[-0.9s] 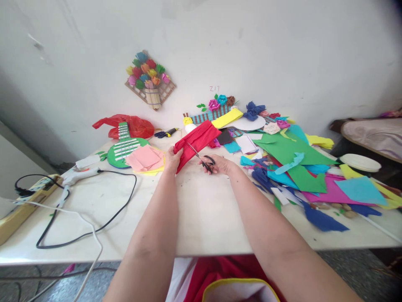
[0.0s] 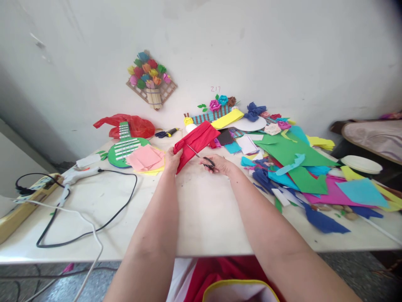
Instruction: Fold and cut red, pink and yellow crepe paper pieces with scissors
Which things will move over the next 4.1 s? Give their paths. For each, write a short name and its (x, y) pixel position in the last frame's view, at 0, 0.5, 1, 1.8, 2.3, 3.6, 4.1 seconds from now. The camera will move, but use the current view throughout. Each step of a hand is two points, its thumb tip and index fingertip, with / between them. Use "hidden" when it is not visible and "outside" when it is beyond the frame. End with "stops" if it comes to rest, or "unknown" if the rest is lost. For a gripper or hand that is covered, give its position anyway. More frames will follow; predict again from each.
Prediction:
left hand: (183, 149)/(180, 149) (183, 150)/(179, 149) (185, 150)/(181, 150) (185, 150)/(181, 150) (187, 151)/(183, 150) (187, 151)/(184, 150) (190, 152)/(189, 150)

